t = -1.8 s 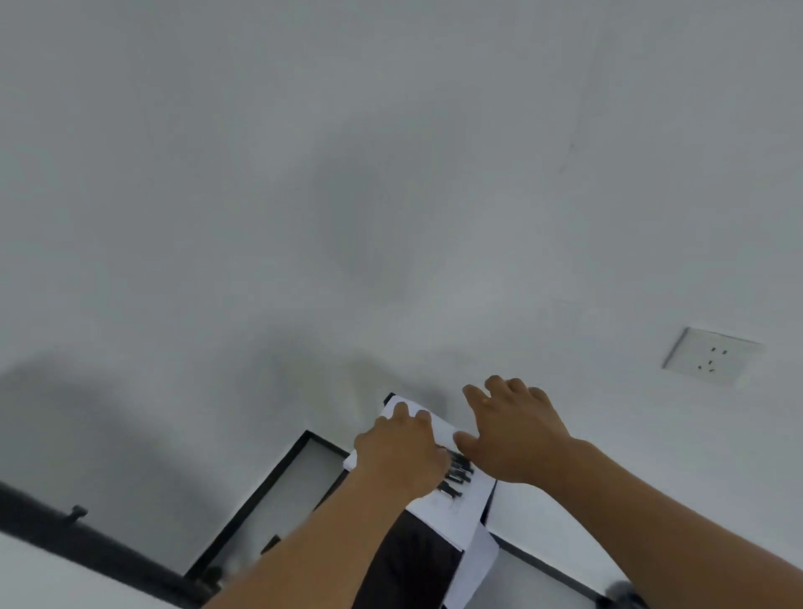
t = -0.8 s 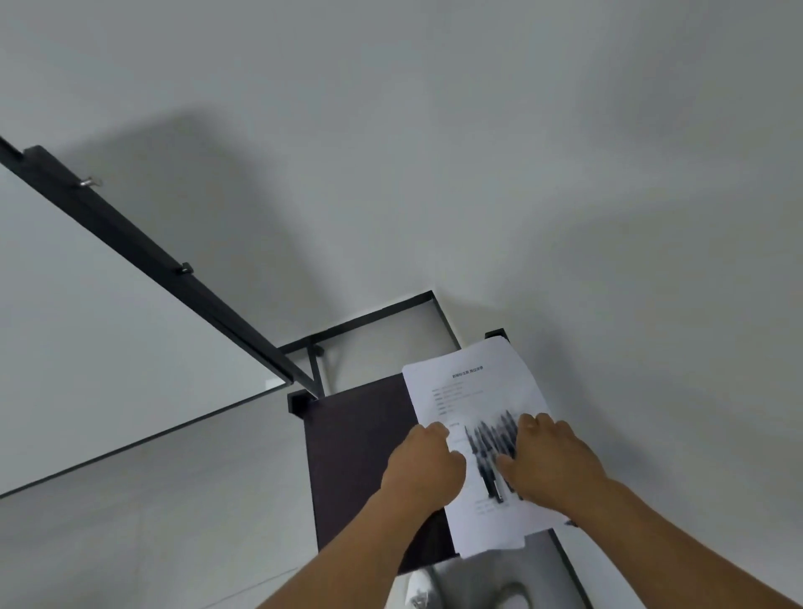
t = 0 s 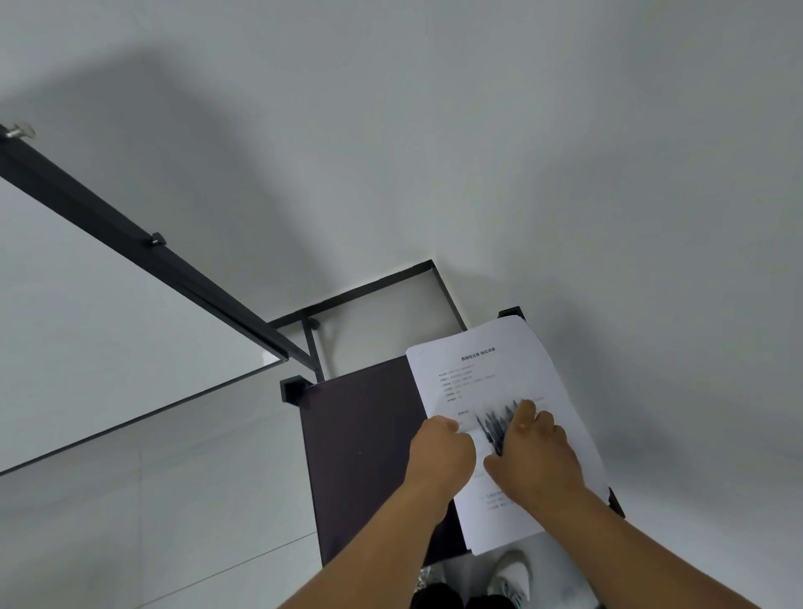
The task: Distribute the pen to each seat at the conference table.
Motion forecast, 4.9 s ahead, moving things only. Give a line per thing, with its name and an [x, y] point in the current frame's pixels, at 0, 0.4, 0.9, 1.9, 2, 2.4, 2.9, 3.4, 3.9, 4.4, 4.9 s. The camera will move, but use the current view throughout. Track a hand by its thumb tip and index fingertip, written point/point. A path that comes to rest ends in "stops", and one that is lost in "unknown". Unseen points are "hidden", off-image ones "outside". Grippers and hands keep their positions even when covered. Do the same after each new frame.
bunch of black pens: [499, 432] [496, 429] [491, 424] [156, 485] outside hidden hidden hidden hidden hidden hidden
left hand: [453, 440]/[454, 420] [434, 449]/[444, 457] [436, 420]/[446, 430] outside/[45, 582] outside unknown
right hand: [487, 449]/[522, 407] [496, 445]/[512, 420] [501, 433]/[504, 436] [118, 529]/[158, 527] outside unknown

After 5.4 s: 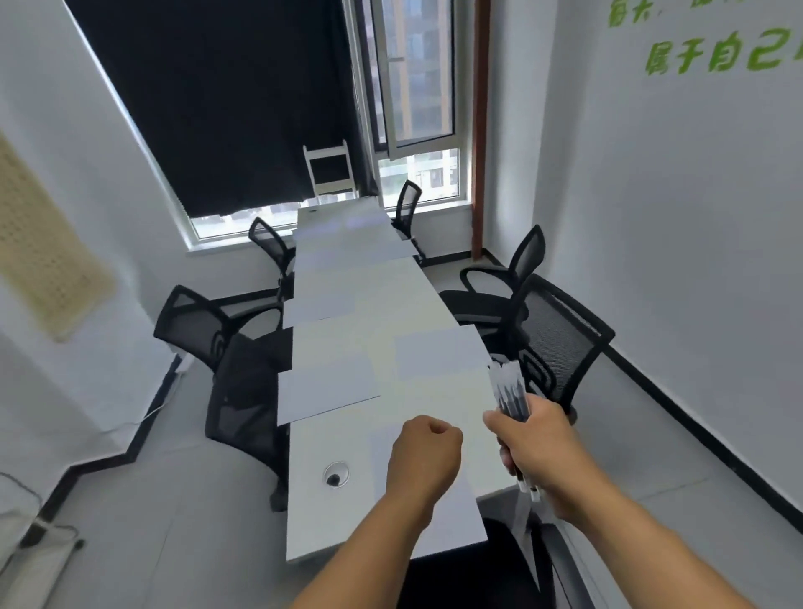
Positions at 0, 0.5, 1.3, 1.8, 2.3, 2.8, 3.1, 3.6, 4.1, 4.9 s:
bunch of black pens: [514, 412] [501, 439] [451, 472] [468, 474] [470, 468] [467, 463] [459, 454] [449, 476] [316, 540] outside
black gel pen: hidden hidden [434, 487] [418, 481] [414, 490] [414, 488] stops
left hand: [446, 444]/[436, 449] [450, 425]/[455, 450] [420, 465]/[423, 467] [413, 456]/[409, 464] [406, 472]/[403, 470] [404, 475]/[393, 468] [393, 467]/[381, 458] [359, 495]/[356, 509] [198, 585]/[214, 591] outside
right hand: [490, 417]/[497, 425] [476, 439]/[479, 445] [427, 464]/[429, 476] [446, 470]/[450, 477] [448, 465]/[452, 472] [446, 461]/[450, 468] [440, 458]/[442, 464] [421, 485]/[424, 492] [268, 539]/[285, 567] outside

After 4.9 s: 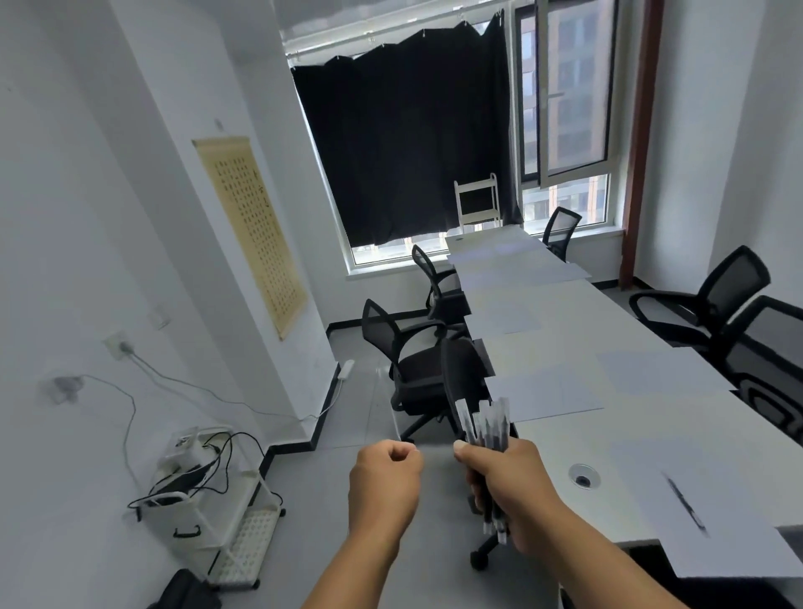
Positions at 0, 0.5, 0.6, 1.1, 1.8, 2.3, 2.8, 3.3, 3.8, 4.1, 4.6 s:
bunch of black pens: [489, 462] [441, 351] [440, 346] [432, 324] [490, 327] [516, 352] [531, 383] [532, 395] [529, 394] [527, 382] [510, 333]
black gel pen: hidden hidden hidden hidden hidden [520, 354] [529, 378] [529, 392] stops
left hand: [411, 453]/[423, 458] [384, 342]/[390, 352] [389, 333]/[394, 344] [408, 303]/[406, 313] [486, 301]/[480, 304] [523, 334]/[520, 336] [549, 363]/[536, 362] [547, 382]/[537, 369] [544, 377]/[533, 368] [535, 363]/[524, 359] [503, 322]/[491, 325]
right hand: [457, 448]/[464, 466] [419, 345]/[421, 356] [421, 338]/[422, 352] [419, 313]/[419, 327] [484, 316]/[481, 322] [513, 340]/[508, 346] [534, 372]/[527, 376] [536, 382]/[527, 389] [526, 388]/[531, 386] [524, 378]/[531, 375] [501, 326]/[504, 330]

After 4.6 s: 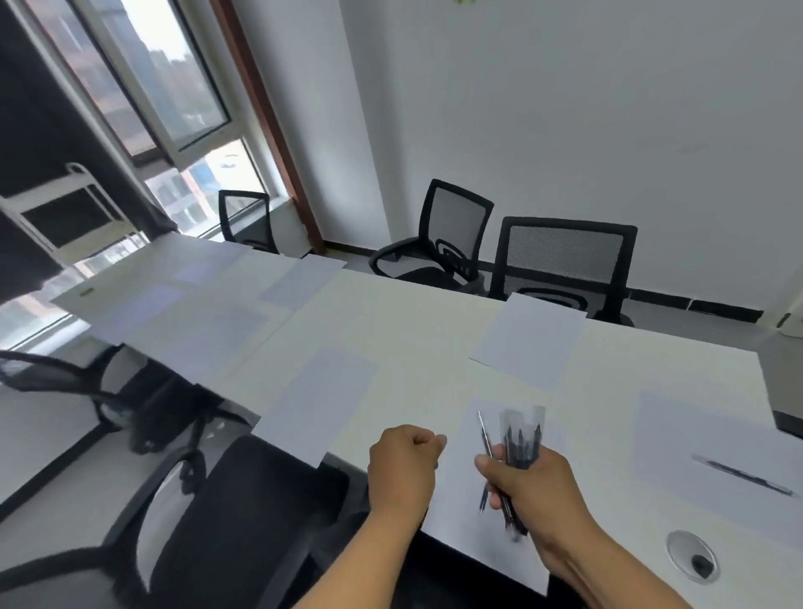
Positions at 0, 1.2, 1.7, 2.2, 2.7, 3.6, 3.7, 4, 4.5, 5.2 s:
bunch of black pens: [518, 467] outside [71, 517] [165, 421] [230, 415] [299, 423] [302, 428] [308, 431] [305, 426] [276, 410]
left hand: [439, 438]/[429, 465] outside outside/[7, 488] [125, 393]/[121, 408] [220, 374]/[219, 389] [299, 378]/[286, 383] [302, 378]/[292, 380] [314, 380]/[302, 380] [319, 380]/[297, 380] [283, 370]/[262, 374]
right hand: [481, 464]/[489, 466] outside [46, 499]/[56, 502] [150, 404]/[155, 413] [224, 394]/[224, 401] [297, 403]/[295, 412] [302, 406]/[299, 415] [307, 410]/[304, 418] [304, 405]/[301, 412] [271, 389]/[268, 403]

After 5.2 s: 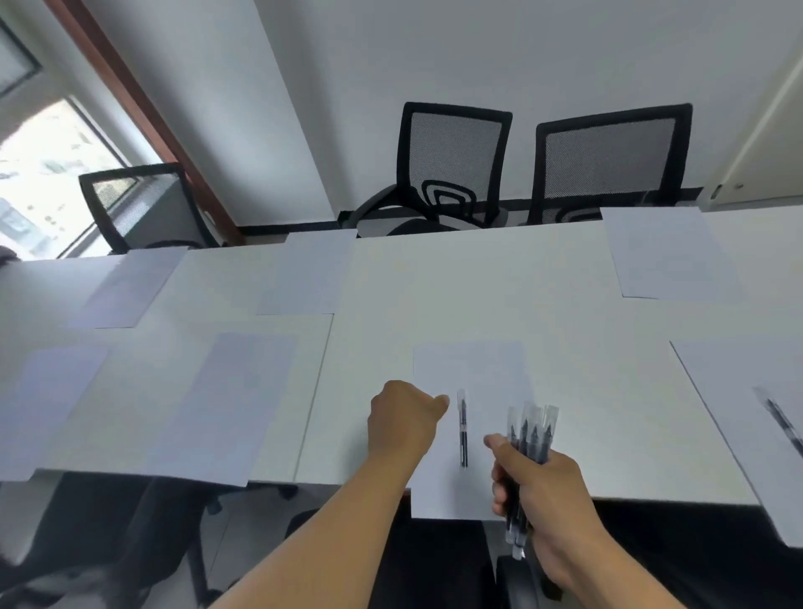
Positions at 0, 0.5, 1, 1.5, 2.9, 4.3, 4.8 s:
bunch of black pens: [526, 472] [424, 521] outside outside outside [222, 434] [219, 430]
black gel pen: hidden hidden hidden hidden outside [207, 410] [207, 412]
left hand: [441, 400]/[422, 420] [306, 478]/[262, 538] outside outside outside [225, 382]/[200, 387] [220, 382]/[199, 389]
right hand: [491, 441]/[489, 466] [386, 519]/[370, 487] outside outside outside [212, 420]/[207, 423] [202, 427]/[223, 407]

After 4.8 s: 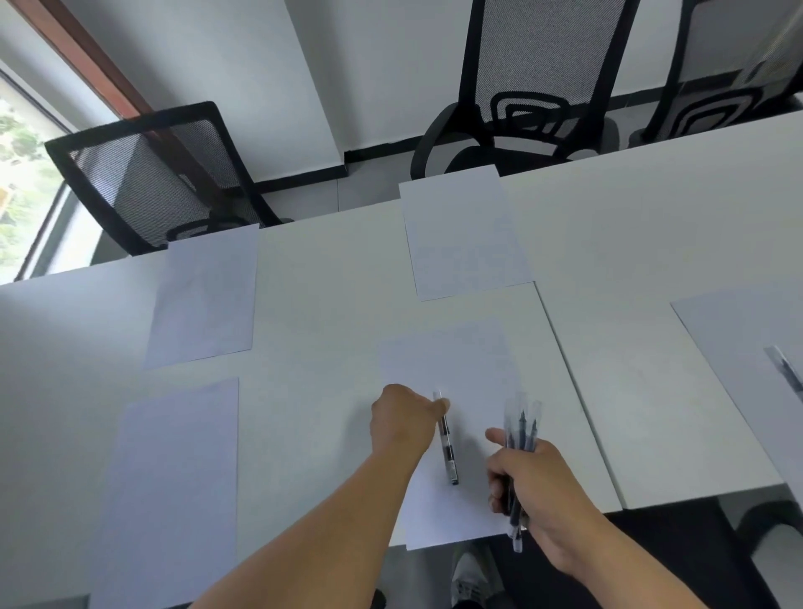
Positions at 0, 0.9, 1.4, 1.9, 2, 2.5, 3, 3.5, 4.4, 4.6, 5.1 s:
bunch of black pens: [518, 471] [360, 449] [228, 505] [72, 592] [58, 595] [79, 595] [146, 579] [197, 566] [187, 583] [175, 600] outside
black gel pen: hidden hidden hidden hidden hidden outside outside [51, 540] [32, 562] outside outside
left hand: [441, 400]/[426, 417] [298, 392]/[286, 425] [135, 488]/[105, 545] [18, 528]/[15, 575] [6, 531]/[12, 571] [62, 526]/[61, 549] [107, 484]/[83, 517] [144, 465]/[139, 480] [143, 468]/[132, 484] [134, 470]/[122, 484] [119, 538]/[106, 555]
right hand: [497, 473]/[488, 436] [333, 426]/[333, 449] [207, 496]/[188, 490] [56, 563]/[56, 570] [41, 568]/[42, 578] [65, 566]/[62, 574] [133, 543]/[130, 560] [182, 536]/[178, 551] [174, 545]/[170, 560] [162, 558]/[156, 571] outside

